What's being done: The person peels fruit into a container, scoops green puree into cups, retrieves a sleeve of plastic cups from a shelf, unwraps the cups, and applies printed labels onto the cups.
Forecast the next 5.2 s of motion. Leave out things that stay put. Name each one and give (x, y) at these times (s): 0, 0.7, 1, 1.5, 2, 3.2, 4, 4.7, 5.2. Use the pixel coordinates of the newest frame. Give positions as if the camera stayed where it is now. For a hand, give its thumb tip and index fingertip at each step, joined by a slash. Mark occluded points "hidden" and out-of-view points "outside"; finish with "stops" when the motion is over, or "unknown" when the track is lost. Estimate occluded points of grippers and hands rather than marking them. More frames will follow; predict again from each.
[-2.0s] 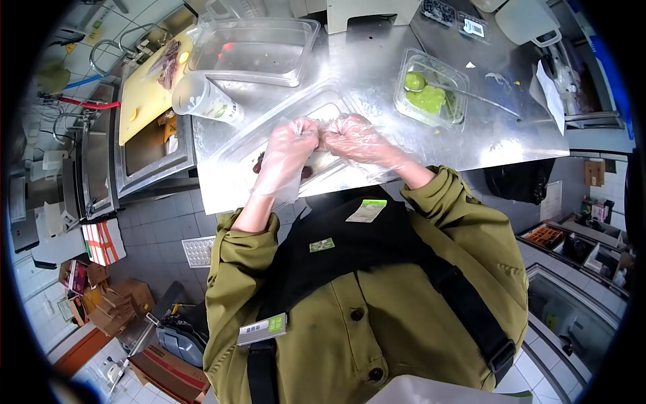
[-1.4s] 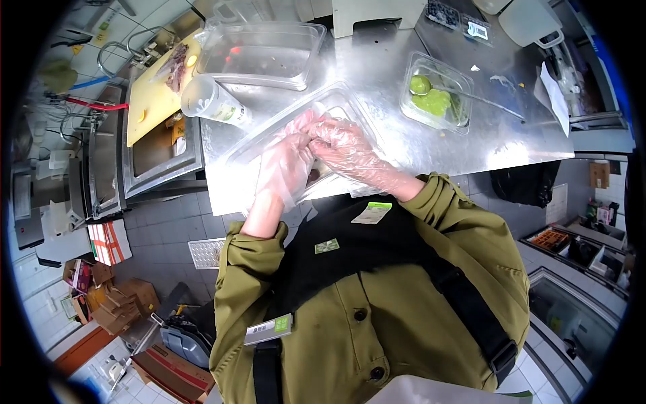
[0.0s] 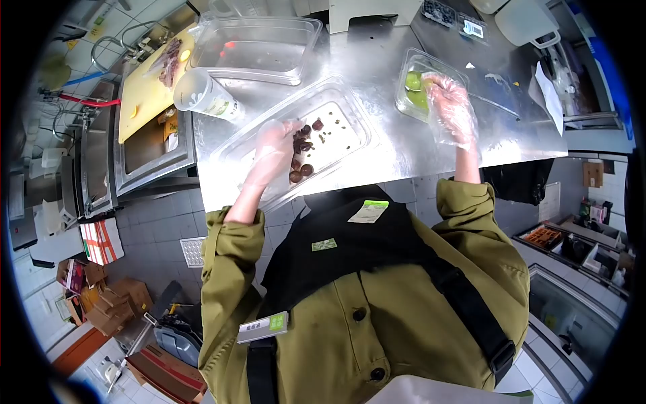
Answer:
grape: hidden (302, 126) (298, 133) (293, 136) (287, 133) (294, 132) hidden hidden hidden
left hand: (298, 129)/(304, 125) (292, 127)/(296, 125) (293, 136)/(295, 129) (285, 135)/(285, 133) (292, 144)/(292, 141) (287, 136)/(292, 133) (305, 148)/(311, 148) (282, 147)/(285, 146) (287, 153)/(287, 147)
right hand: (429, 89)/(425, 81) (309, 132)/(307, 125) (303, 140)/(303, 135) (303, 132)/(296, 126) (300, 140)/(300, 137) (298, 130)/(294, 137) (348, 134)/(343, 128) (299, 141)/(294, 139) (299, 153)/(296, 149)

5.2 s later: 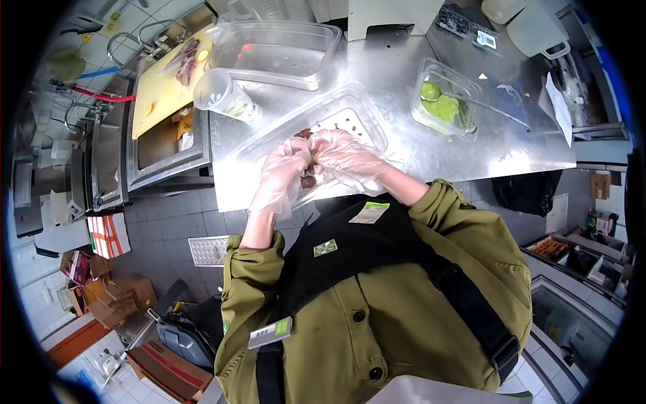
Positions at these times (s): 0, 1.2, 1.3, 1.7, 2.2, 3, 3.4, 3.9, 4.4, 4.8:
grape: (308, 182) (308, 182) (308, 182) (308, 182) (308, 182) (308, 182) (308, 182) (308, 182) (302, 156) (300, 141)
left hand: (307, 157)/(307, 151) (292, 154)/(298, 147) (290, 152)/(289, 146) (305, 145)/(309, 143) (303, 145)/(304, 136) (298, 147)/(299, 139) (313, 143)/(316, 138) (298, 165)/(298, 167) (302, 158)/(310, 154) (297, 140)/(299, 138)
right hand: (318, 158)/(315, 154) (324, 141)/(323, 147) (323, 140)/(321, 146) (323, 138)/(319, 138) (315, 149)/(311, 146) (334, 135)/(334, 131) (327, 141)/(320, 136) (446, 96)/(445, 88) (339, 153)/(332, 144) (305, 148)/(304, 142)

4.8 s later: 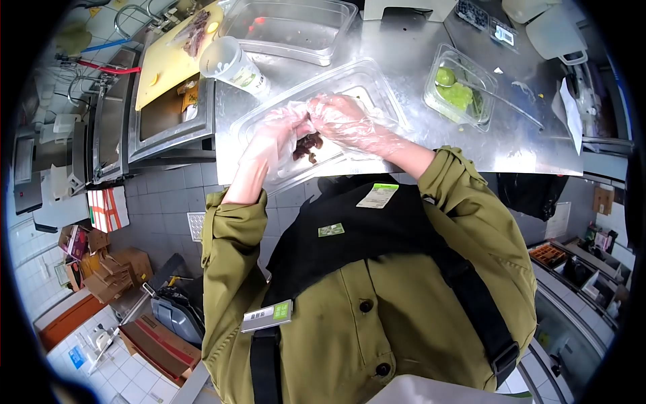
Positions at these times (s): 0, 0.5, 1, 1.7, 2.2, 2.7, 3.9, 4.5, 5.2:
long-handled metal ladle: (493, 95) (493, 95) (493, 95) (493, 95) (493, 95) (493, 95) (516, 82) (427, 94) (418, 97)
grape: (308, 113) (313, 117) (326, 117) (317, 123) (315, 122) (306, 121) hidden hidden hidden
left hand: (304, 112)/(307, 111) (310, 121)/(311, 129) (305, 130)/(307, 132) (310, 116)/(316, 116) (304, 121)/(310, 115) (304, 125)/(310, 119) (454, 89)/(449, 76) (419, 82)/(431, 91) (426, 83)/(422, 90)
right hand: (312, 121)/(312, 115) (319, 124)/(314, 119) (329, 120)/(325, 116) (328, 118)/(323, 121) (336, 113)/(331, 113) (318, 118)/(313, 116) (515, 80)/(508, 80) (468, 107)/(447, 92) (445, 98)/(443, 93)

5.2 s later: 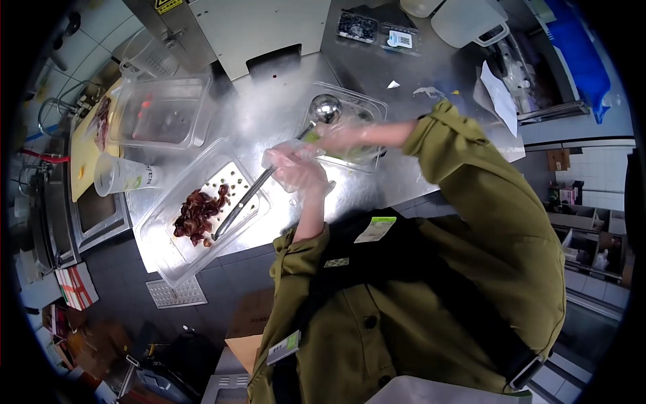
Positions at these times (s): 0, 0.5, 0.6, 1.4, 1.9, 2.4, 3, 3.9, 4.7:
long-handled metal ladle: (275, 167) (283, 171) (285, 167) (291, 160) (280, 143) (281, 140) (278, 150) (290, 135) (291, 139)
small clear tub of green fruit pulp: (345, 127) (343, 137) (344, 138) (353, 137) (353, 137) (353, 133) (356, 135) (358, 131) (349, 126)
left hand: (283, 146)/(287, 150) (301, 146)/(293, 153) (303, 146)/(296, 152) (313, 139)/(291, 143) (295, 125)/(275, 134) (301, 127)/(287, 132) (281, 150)/(275, 144) (290, 123)/(298, 126) (296, 122)/(300, 126)
right hand: (319, 146)/(320, 139) (327, 137)/(329, 132) (333, 152)/(334, 147) (322, 153)/(317, 159) (332, 143)/(330, 141) (321, 141)/(323, 143) (317, 139)/(316, 144) (335, 150)/(338, 151) (323, 147)/(324, 146)

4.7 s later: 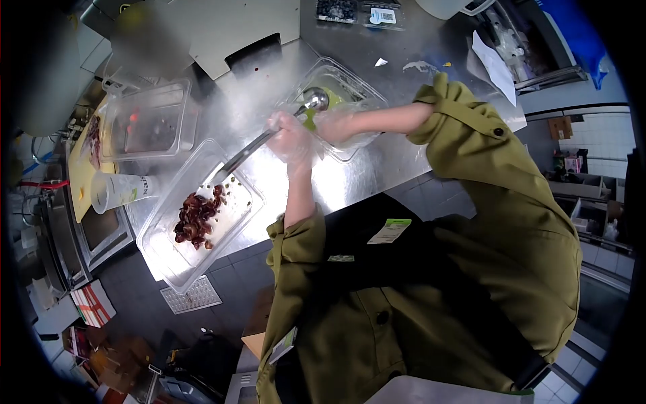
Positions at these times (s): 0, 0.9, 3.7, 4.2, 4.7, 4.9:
long-handled metal ladle: (275, 130) (276, 110) (294, 130) stops
left hand: (279, 112)/(285, 116) (297, 104)/(278, 105) unknown
right hand: (313, 135)/(314, 133) (340, 125)/(344, 126) unknown

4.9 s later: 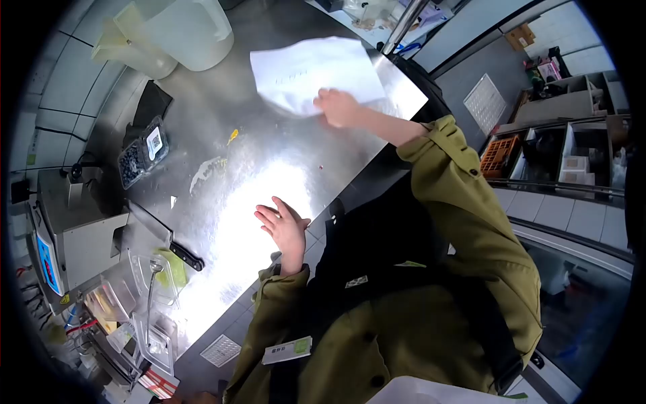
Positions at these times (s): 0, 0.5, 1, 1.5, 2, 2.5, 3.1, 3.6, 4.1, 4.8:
white sheet of paper: (315, 74) (298, 113) (298, 113) (298, 113) (298, 113) hidden hidden hidden hidden hidden
left hand: (307, 221)/(274, 197) (273, 178)/(240, 177) (300, 227)/(265, 211) (297, 226)/(253, 210) (258, 211)/(234, 204) unknown

